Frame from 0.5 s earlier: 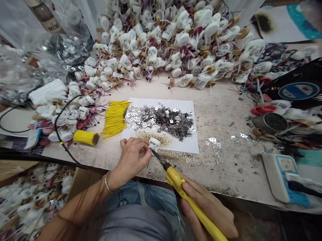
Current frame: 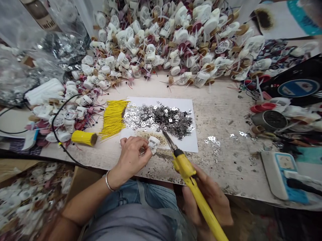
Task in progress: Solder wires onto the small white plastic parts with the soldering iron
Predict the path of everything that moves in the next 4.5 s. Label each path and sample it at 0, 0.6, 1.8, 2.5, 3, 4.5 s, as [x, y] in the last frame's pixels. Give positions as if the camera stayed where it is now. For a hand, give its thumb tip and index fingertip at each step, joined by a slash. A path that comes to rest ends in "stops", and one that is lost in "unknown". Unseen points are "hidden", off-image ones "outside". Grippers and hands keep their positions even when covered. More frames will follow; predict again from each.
yellow soldering iron: [174, 173] [166, 158] [178, 178] [178, 179] [179, 180] [173, 147]
small white plastic part with wires: [153, 143] [151, 153] [149, 156] stops
left hand: [147, 148]/[148, 152] [144, 137]/[146, 138] [145, 137]/[145, 141] [145, 137]/[145, 142] [145, 138]/[145, 143] [144, 139]/[148, 140]

